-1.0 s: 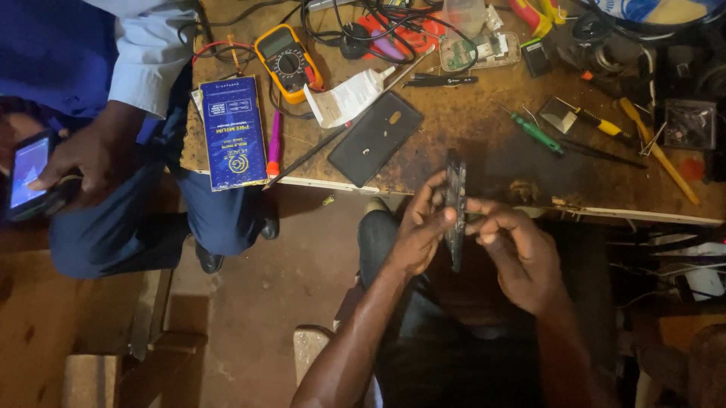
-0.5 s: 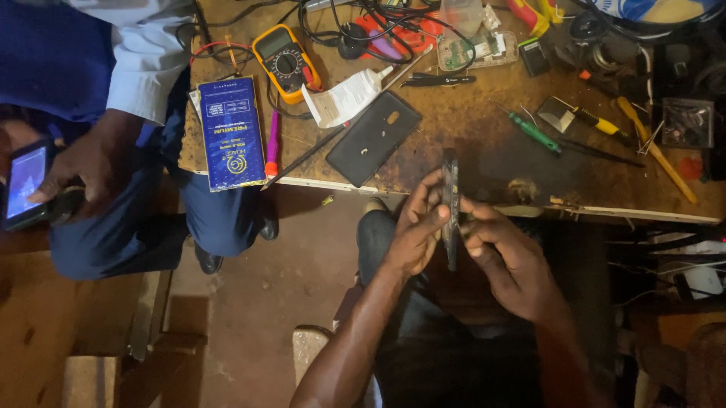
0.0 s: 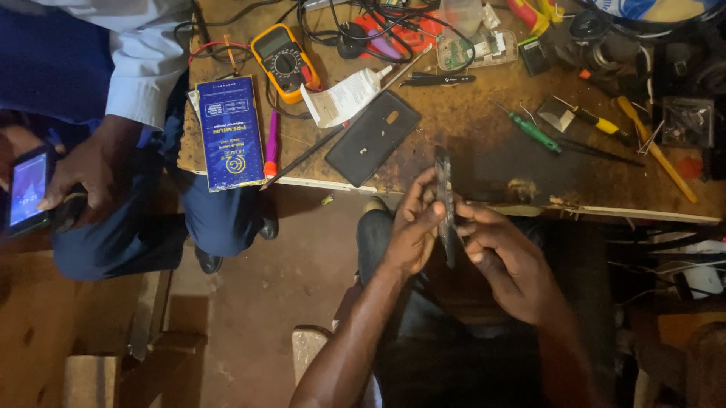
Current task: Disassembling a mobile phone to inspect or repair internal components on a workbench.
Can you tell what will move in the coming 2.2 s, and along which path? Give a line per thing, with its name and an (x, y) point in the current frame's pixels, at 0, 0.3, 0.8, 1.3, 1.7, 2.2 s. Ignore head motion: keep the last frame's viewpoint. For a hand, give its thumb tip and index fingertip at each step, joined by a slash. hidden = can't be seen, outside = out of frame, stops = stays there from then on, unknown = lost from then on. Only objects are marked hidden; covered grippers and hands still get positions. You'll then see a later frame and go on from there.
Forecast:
black mobile phone: (445, 207) (440, 207) (394, 191) stops
left hand: (439, 204)/(437, 168) (430, 198)/(433, 167) (375, 187)/(409, 152) (374, 181)/(401, 163) (376, 180)/(409, 148) (378, 180)/(411, 149)
right hand: (476, 250)/(467, 251) (478, 257)/(471, 260) (500, 158)/(498, 157) (462, 89)/(459, 89) (444, 80)/(445, 69) (449, 78)/(452, 73)

